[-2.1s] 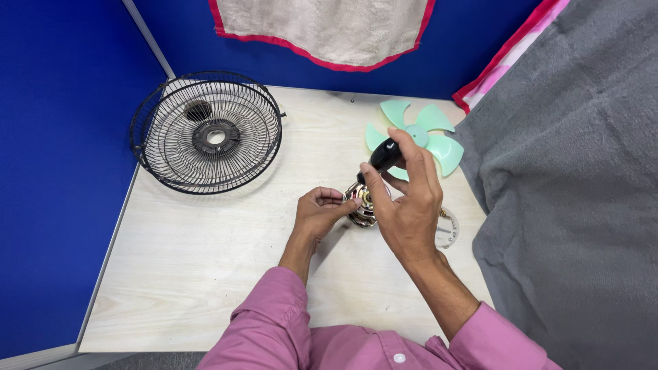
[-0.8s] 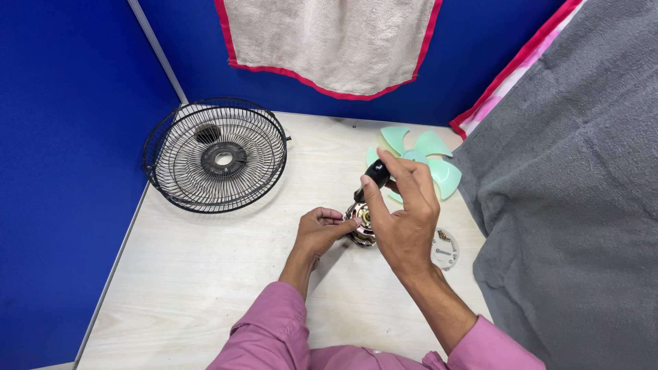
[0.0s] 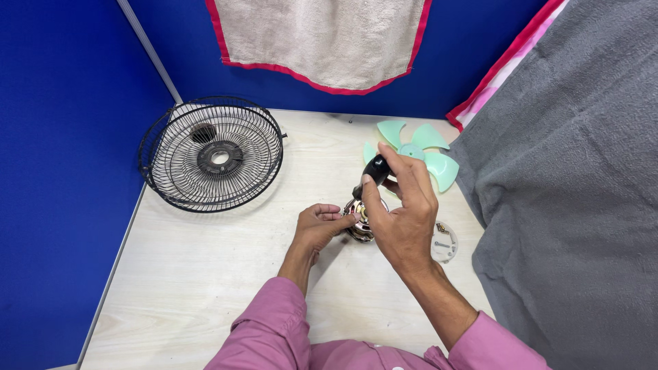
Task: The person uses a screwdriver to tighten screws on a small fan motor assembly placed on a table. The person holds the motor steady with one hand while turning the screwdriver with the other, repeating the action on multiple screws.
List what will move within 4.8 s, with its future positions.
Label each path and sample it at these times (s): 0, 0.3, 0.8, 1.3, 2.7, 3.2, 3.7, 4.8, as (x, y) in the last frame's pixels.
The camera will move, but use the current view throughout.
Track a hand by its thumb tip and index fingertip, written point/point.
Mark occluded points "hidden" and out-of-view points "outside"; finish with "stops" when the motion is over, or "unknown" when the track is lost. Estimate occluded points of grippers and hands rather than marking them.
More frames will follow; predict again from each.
left hand: (357, 219)/(338, 211) (356, 219)/(344, 219) stops
right hand: (368, 181)/(379, 147) (359, 183)/(373, 152) (370, 184)/(377, 151) (363, 178)/(373, 147) (372, 183)/(380, 151) (370, 181)/(378, 151) (375, 183)/(384, 147) (377, 179)/(389, 158)

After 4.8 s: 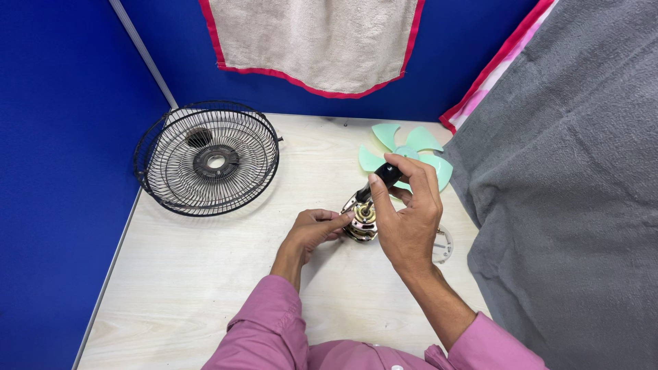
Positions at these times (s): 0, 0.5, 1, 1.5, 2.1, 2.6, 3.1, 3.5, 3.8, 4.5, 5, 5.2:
black-handled screwdriver: (370, 189) (373, 188) (374, 189) (375, 190) (377, 189) (379, 189) (380, 188) (380, 188) (383, 188) (400, 208) (409, 199) (444, 200)
metal fan motor: (362, 219) (362, 219) (362, 219) (363, 219) (363, 219) (364, 219) (365, 219) (366, 219) (371, 219) (373, 219) (405, 228) (405, 228)
left hand: (353, 219)/(344, 222) (339, 227)/(341, 220) (340, 226)/(340, 222) (340, 224)/(341, 223) (332, 220)/(338, 217) (333, 215)/(336, 213) (347, 221)/(345, 209) (344, 218)/(344, 212) (350, 215)/(350, 209) (351, 204)/(352, 200) (384, 203)/(389, 205) (407, 205)/(410, 208)
right hand: (373, 179)/(385, 158) (378, 178)/(391, 159) (379, 179)/(392, 159) (380, 178)/(393, 158) (383, 178)/(396, 158) (384, 178)/(399, 157) (385, 176)/(398, 157) (385, 176)/(398, 156) (387, 176)/(401, 155) (449, 207)/(446, 213) (439, 227)/(418, 229) (465, 218)/(442, 219)

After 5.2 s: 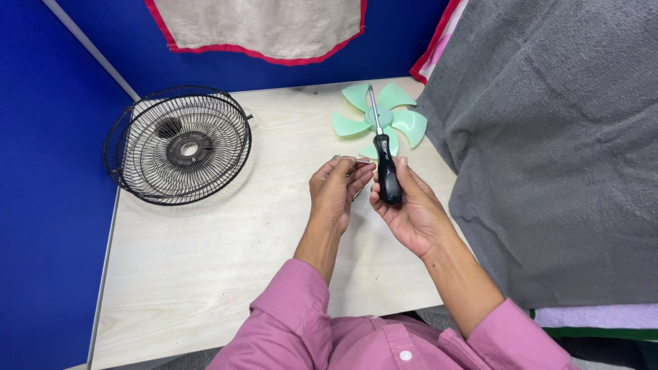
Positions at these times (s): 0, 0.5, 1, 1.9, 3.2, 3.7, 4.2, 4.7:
black-handled screwdriver: (381, 145) (446, 137) (430, 131) (420, 147) (360, 168) (351, 165) (351, 165) (344, 171)
metal fan motor: (347, 180) (347, 180) (347, 180) (347, 180) (323, 176) (314, 184) (313, 186) (309, 173)
long metal screw: (362, 161) (401, 160) (403, 153) (377, 144) hidden hidden hidden hidden
left hand: (350, 158)/(354, 160) (394, 153)/(396, 156) (403, 153)/(401, 147) (396, 139)/(398, 139) (291, 168)/(294, 164) (294, 159)/(300, 173) (304, 158)/(302, 176) (300, 162)/(300, 181)
right hand: (403, 158)/(383, 164) (406, 159)/(412, 154) (407, 154)/(414, 151) (406, 169)/(409, 170) (344, 182)/(349, 187) (336, 184)/(339, 183) (340, 188)/(340, 181) (331, 186)/(333, 188)

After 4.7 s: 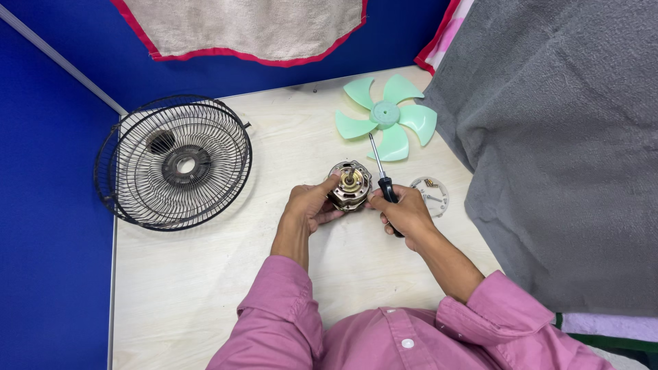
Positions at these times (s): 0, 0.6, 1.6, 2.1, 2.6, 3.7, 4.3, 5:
black-handled screwdriver: (386, 184) (387, 180) (374, 172) (391, 151) (372, 145) (344, 162) (335, 163) (337, 165)
metal fan motor: (350, 186) (350, 192) (349, 193) (350, 194) (348, 199) (343, 201) (344, 201) (351, 198)
left hand: (340, 173)/(338, 192) (338, 183)/(318, 178) (336, 188)/(328, 184) (347, 198)/(329, 182) (347, 198)/(329, 187) stops
right hand: (371, 199)/(373, 201) (368, 197)/(371, 192) (374, 187)/(381, 174) (404, 143)/(429, 129) (371, 138)/(403, 110) (336, 157)/(351, 117) (322, 157)/(332, 120) (321, 164)/(332, 134)

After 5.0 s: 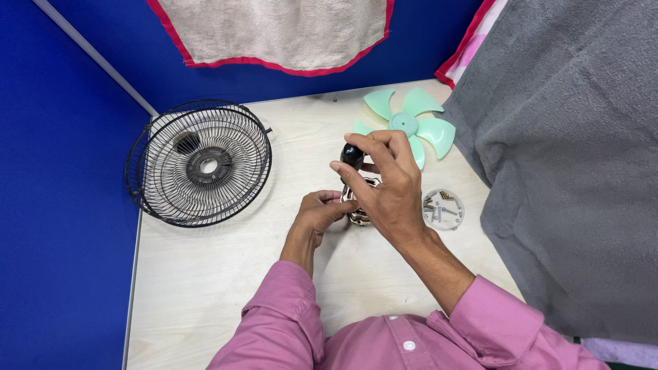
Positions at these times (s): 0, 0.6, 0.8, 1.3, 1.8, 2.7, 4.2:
black-handled screwdriver: (350, 170) (335, 160) (341, 164) (338, 164) (337, 164) (344, 166) (347, 168)
right hand: (334, 167)/(346, 139) (321, 165)/(324, 136) (329, 158)/(329, 131) (322, 172)/(323, 141) (331, 163)/(329, 134) (349, 155)/(347, 128) (344, 157)/(348, 135)

